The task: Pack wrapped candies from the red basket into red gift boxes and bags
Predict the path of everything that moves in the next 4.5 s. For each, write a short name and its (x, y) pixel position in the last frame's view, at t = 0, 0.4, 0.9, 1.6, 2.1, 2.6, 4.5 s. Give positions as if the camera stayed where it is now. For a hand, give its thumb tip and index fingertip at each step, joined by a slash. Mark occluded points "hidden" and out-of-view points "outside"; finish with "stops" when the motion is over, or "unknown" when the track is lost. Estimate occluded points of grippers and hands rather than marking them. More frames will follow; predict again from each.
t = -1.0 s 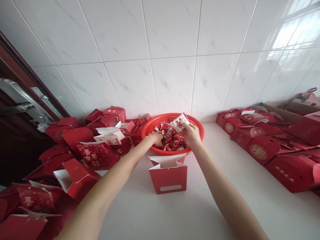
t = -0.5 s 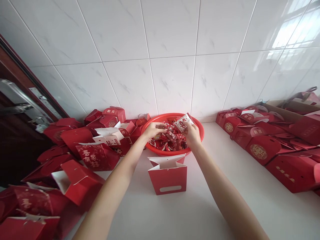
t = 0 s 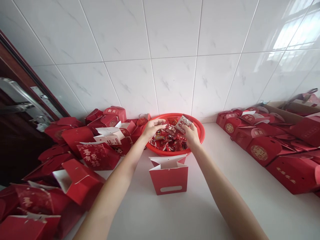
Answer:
handful of wrapped candies and snack packets: (183, 125) (177, 128) (182, 125) (184, 125) (188, 125) (192, 124) (194, 123)
left hand: (166, 127)/(165, 122) (165, 129)/(166, 125) (168, 124)/(168, 122) (167, 129)/(171, 125) (164, 125)/(164, 125) (182, 143)/(184, 136) (165, 127)/(167, 124)
right hand: (180, 125)/(182, 123) (170, 133)/(173, 125) (175, 128)/(176, 124) (179, 124)/(180, 123) (190, 119)/(190, 120) (189, 120)/(192, 120) (191, 121)/(194, 120)

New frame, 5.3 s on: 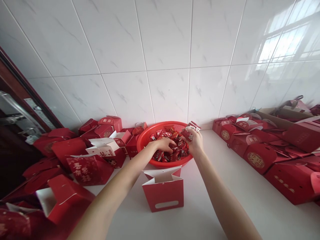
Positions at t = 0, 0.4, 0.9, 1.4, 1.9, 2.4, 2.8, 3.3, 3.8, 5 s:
left hand: (170, 153)/(177, 148) (172, 153)/(177, 144) (170, 140)/(175, 129) (177, 134)/(177, 123) (173, 149)/(176, 147) (171, 157)/(174, 158) unknown
right hand: (187, 130)/(190, 128) (186, 130)/(190, 129) (187, 129)/(190, 129) (180, 130)/(183, 128) (182, 129)/(187, 128) stops

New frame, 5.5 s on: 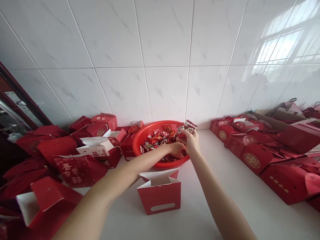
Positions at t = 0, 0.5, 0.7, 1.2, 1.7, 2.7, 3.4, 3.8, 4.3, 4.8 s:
handful of wrapped candies and snack packets: (186, 129) (188, 129) (189, 129) (187, 129) (185, 130) (185, 130) (176, 128) (184, 138) (162, 157) (161, 158)
right hand: (181, 129)/(185, 129) (182, 128)/(187, 128) (183, 128)/(187, 128) (181, 129)/(185, 129) (178, 131)/(182, 129) (177, 131)/(181, 129) (164, 134)/(165, 128) (172, 158)/(170, 143) (159, 173)/(152, 163) (155, 179)/(156, 167)

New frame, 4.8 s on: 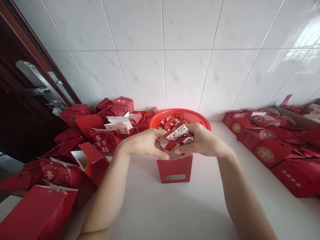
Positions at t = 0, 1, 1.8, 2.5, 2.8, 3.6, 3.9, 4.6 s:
red gift bag with oval window: (174, 165) (175, 166) (176, 166) (176, 166) (175, 165) (180, 162) stops
handful of wrapped candies and snack packets: (179, 137) (180, 135) (177, 136) (179, 148) (177, 149) (182, 147) (179, 135) (176, 129)
left hand: (170, 158)/(174, 144) (171, 160)/(175, 146) (171, 160)/(174, 141) (171, 160)/(177, 144) (171, 157)/(176, 145) (172, 150)/(179, 144) (170, 154)/(175, 146) (174, 154)/(175, 146)
right hand: (174, 152)/(174, 144) (171, 146)/(174, 138) (170, 148)/(175, 142) (185, 150)/(174, 149) (180, 151)/(167, 152) (185, 153)/(184, 148) (180, 137)/(178, 134) (173, 131)/(179, 118)

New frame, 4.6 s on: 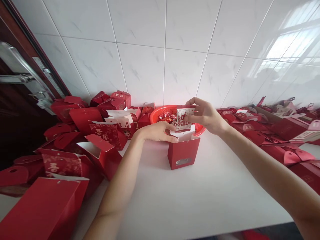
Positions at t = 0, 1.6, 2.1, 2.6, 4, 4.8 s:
red gift bag with oval window: (183, 151) (181, 152) (182, 151) (183, 150) (210, 143) (211, 146)
left hand: (180, 142)/(178, 136) (176, 144)/(187, 131) (177, 144)/(184, 131) (177, 142)/(186, 131) (188, 134)/(192, 123) (188, 137)/(193, 131)

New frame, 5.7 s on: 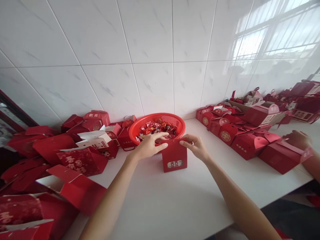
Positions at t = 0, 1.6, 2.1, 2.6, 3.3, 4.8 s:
red gift bag with oval window: (174, 154) hidden (241, 116) stops
red gift bag with oval window: (75, 189) (75, 189) (76, 194) (118, 171) (164, 160) (159, 160)
left hand: (168, 144)/(170, 135) (204, 191)/(196, 191) unknown
right hand: (179, 141)/(179, 143) (188, 118)/(185, 116) (51, 206)/(62, 180) (130, 147)/(125, 147) (168, 134)/(168, 138) (170, 124)/(168, 130)

